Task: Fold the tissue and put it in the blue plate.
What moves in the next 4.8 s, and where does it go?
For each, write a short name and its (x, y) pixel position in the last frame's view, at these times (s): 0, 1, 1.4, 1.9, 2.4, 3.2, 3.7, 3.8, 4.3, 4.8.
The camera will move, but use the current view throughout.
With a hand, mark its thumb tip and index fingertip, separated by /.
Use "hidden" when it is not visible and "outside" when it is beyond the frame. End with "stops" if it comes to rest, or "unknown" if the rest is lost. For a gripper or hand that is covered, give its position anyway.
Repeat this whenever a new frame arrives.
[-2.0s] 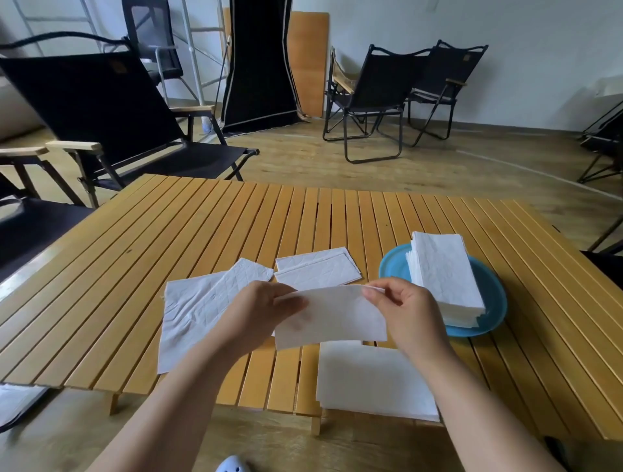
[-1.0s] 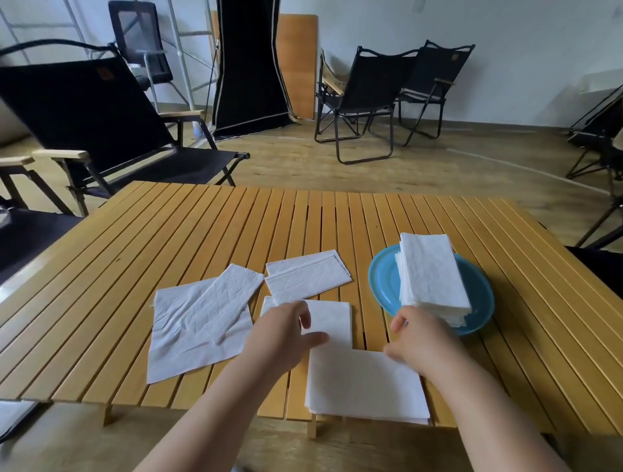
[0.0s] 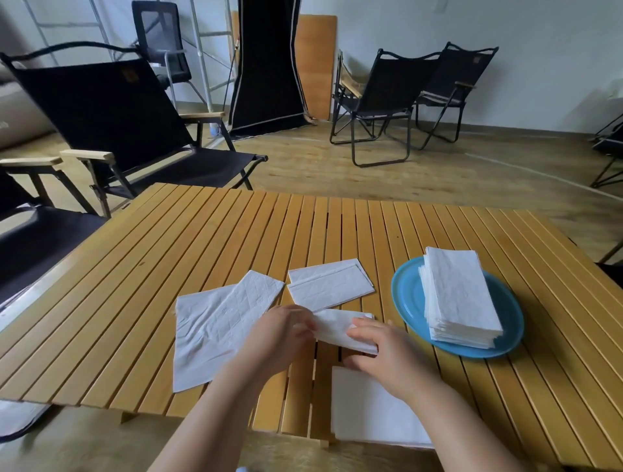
folded white tissue: (336, 328) (337, 332) (335, 337) (340, 322) (394, 406) (393, 404) (392, 404) (391, 405) (380, 408) (380, 408)
folded white tissue: hidden hidden hidden hidden (349, 332) (349, 332) (349, 332) (349, 332) (349, 332) (336, 335)
left hand: (309, 328)/(317, 328) (321, 338)/(326, 334) (316, 332)/(324, 329) (314, 313)/(319, 308) (361, 363)/(364, 366) (359, 365)/(354, 370) (356, 370)/(351, 375) (356, 370)/(350, 373) (318, 355)/(326, 324) (300, 349)/(310, 338)
right hand: (348, 353)/(344, 325) (356, 346)/(352, 334) (354, 344)/(351, 335) (374, 315)/(369, 312) (430, 387)/(433, 395) (426, 381)/(433, 378) (426, 384)/(432, 379) (426, 387)/(433, 380) (367, 345)/(362, 325) (363, 355)/(355, 331)

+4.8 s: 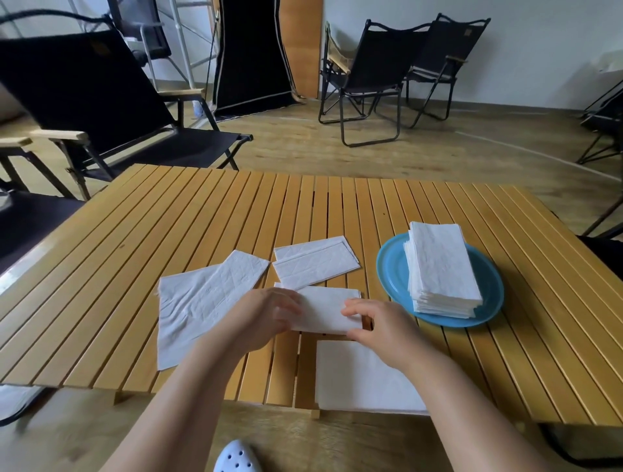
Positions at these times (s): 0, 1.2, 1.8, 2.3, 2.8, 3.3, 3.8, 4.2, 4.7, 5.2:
folded white tissue: (319, 309) (322, 308) (322, 309) (322, 308) (322, 308) (322, 309) (324, 309) (325, 310) (324, 312) (336, 294)
left hand: (285, 325)/(295, 314) (301, 328)/(306, 316) (301, 309)/(305, 306) (300, 308)/(304, 305) (301, 316)/(304, 311) (307, 327)/(309, 324) (307, 322)/(312, 324) (315, 326)/(313, 320) (309, 302)/(311, 298) (302, 286)/(307, 281)
right hand: (347, 329)/(339, 306) (345, 319)/(348, 325) (341, 320)/(339, 313) (347, 311)/(343, 317) (348, 316)/(343, 318) (344, 324)/(340, 324) (341, 327)/(339, 327) (346, 316)/(345, 321) (344, 320)/(336, 308) (371, 283)/(363, 280)

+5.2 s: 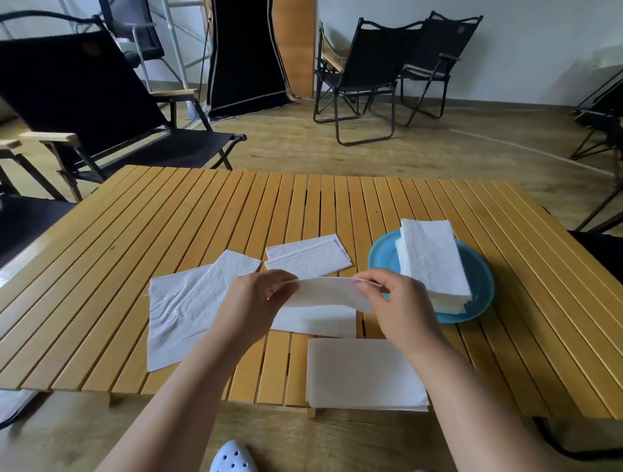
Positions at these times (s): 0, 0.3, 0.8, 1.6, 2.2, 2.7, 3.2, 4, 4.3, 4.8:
folded white tissue: (326, 292) (360, 331) (367, 371) (364, 372) (358, 375) stops
folded white tissue: (316, 321) (316, 321) (316, 321) (316, 321) (316, 321) (308, 306) (308, 306) (309, 309) (309, 308) (320, 295)
left hand: (292, 285)/(297, 279) (317, 314)/(322, 321) (331, 349)/(328, 354) (327, 353)/(318, 357) (295, 316)/(293, 311) (297, 315)/(298, 311) (303, 314)/(298, 309) (283, 305)/(288, 302) (280, 303)/(283, 299) (289, 283)/(293, 284)
right hand: (360, 280)/(352, 277) (388, 298)/(386, 302) (393, 347)/(400, 349) (391, 351)/(403, 347) (365, 317)/(370, 316) (338, 327)/(330, 311) (338, 313)/(331, 310) (343, 316)/(336, 309) (339, 315)/(338, 313) (357, 288)/(353, 289)

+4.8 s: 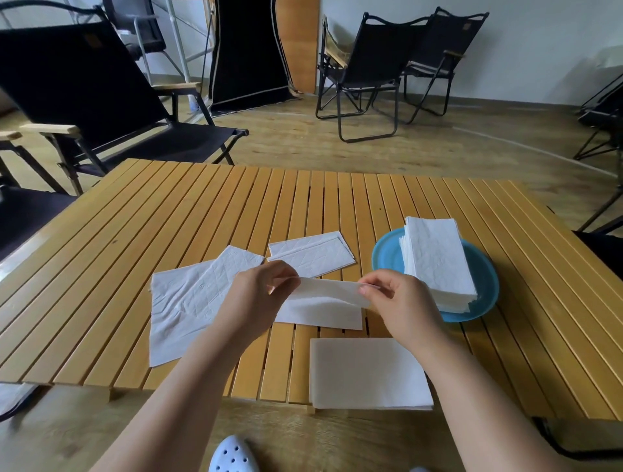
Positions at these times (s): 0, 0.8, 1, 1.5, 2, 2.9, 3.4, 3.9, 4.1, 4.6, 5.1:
folded white tissue: (327, 293) (379, 370) (379, 372) (383, 374) (377, 374) (369, 377) (369, 377) (369, 377) (369, 377) (369, 377) hidden
folded white tissue: (319, 315) (319, 315) (319, 315) (319, 315) (319, 315) (319, 315) (325, 303) (330, 294) (332, 292) (370, 341) (372, 372)
left hand: (293, 280)/(298, 281) (336, 339)/(334, 343) (335, 342)/(331, 346) (334, 342)/(332, 346) (327, 347)/(315, 349) (298, 319)/(308, 299) (306, 319)/(306, 309) (297, 291)/(300, 289) (296, 285)/(297, 286) (322, 321)/(319, 328) (326, 350)/(315, 355)
right hand: (362, 285)/(358, 287) (401, 336)/(406, 344) (401, 339)/(409, 344) (402, 347)/(410, 353) (402, 350)/(413, 349) (359, 317)/(349, 294) (358, 312)/(348, 308) (340, 311)/(345, 292) (361, 282)/(356, 283) (396, 318)/(411, 333) (399, 353)/(413, 352)

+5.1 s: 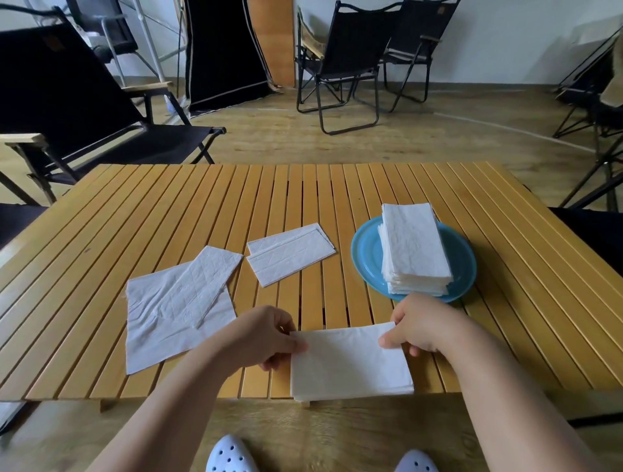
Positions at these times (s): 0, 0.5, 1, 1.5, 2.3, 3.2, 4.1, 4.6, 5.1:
folded white tissue: (350, 361) (343, 363) (321, 330) (311, 324) (311, 324) (311, 324) (311, 324) hidden hidden
folded white tissue: (292, 257) (292, 257) (292, 257) (292, 253) (298, 256) (321, 262) (322, 314) (320, 323) (320, 326)
thin stack of folded white tissues: (351, 392) (342, 367) (319, 334) (301, 323) stops
left hand: (306, 343)/(295, 349) (304, 347)/(299, 331) (290, 309)/(284, 306) (266, 282)/(270, 277) (258, 267)/(262, 269) (269, 256)/(281, 264) (284, 312)/(278, 270) (286, 321)/(281, 281) (284, 301)/(279, 277)
right hand: (379, 340)/(392, 338) (377, 342)/(398, 343) (363, 310)/(374, 318) (350, 294)/(363, 297) (346, 290)/(353, 277) (363, 259)/(355, 249) (349, 311)/(362, 285) (349, 318)/(363, 290) (353, 320)/(366, 296)

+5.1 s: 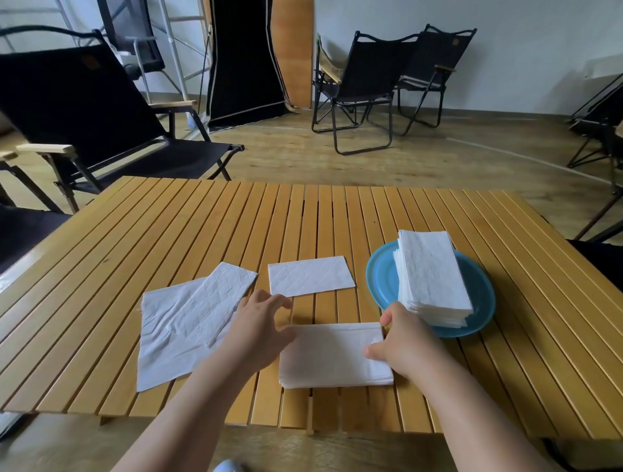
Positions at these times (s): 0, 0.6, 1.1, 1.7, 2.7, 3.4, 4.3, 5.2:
folded white tissue: (311, 275) (311, 275) (313, 269) (354, 310) (340, 343) (335, 353) stops
folded white tissue: (217, 299) (217, 299) (217, 299) (217, 299) (217, 299) (217, 299) (218, 300) (304, 303)
left hand: (298, 324)/(293, 298) (298, 311)/(296, 288) (281, 298)/(287, 285) (308, 305)/(303, 310) (297, 327)/(298, 319) (290, 328)/(280, 327) (185, 309)/(180, 308) (264, 278)/(273, 280)
right hand: (367, 348)/(382, 324) (360, 326)/(378, 331) (372, 288)/(370, 317) (370, 283)/(368, 299) (371, 321)/(391, 338) (367, 335)/(386, 341) (370, 318)/(388, 336) (356, 286)/(358, 282)

